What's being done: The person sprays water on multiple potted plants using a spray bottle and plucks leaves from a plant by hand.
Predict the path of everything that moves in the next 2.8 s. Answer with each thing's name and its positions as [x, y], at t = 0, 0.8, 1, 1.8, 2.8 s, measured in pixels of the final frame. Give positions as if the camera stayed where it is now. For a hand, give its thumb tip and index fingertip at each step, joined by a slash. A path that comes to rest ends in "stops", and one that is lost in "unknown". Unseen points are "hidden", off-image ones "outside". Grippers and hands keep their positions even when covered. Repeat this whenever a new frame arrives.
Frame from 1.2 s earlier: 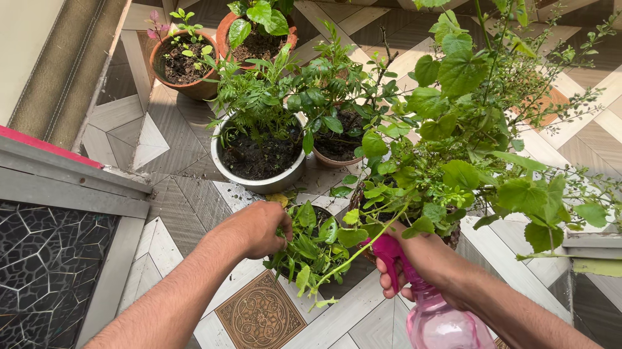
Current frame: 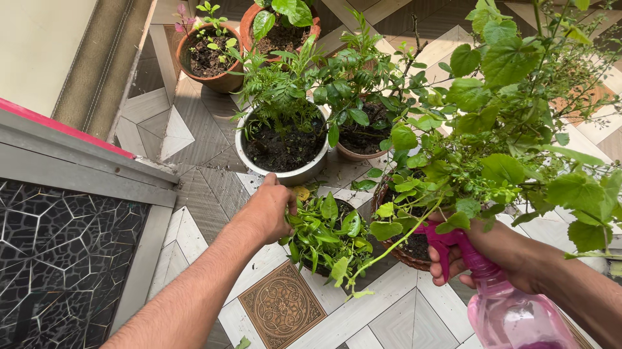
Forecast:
pink spray bottle: [501, 302] [491, 301] [479, 300] [475, 287] [467, 297]
left hand: [289, 235]/[292, 214] [286, 232]/[294, 219] [286, 232]/[295, 219] [299, 232]/[293, 215] [306, 264]/[325, 218]
right hand: [436, 206]/[435, 253] [440, 210]/[429, 251] [434, 217]/[423, 252] [426, 208]/[421, 251] [410, 221]/[413, 266]

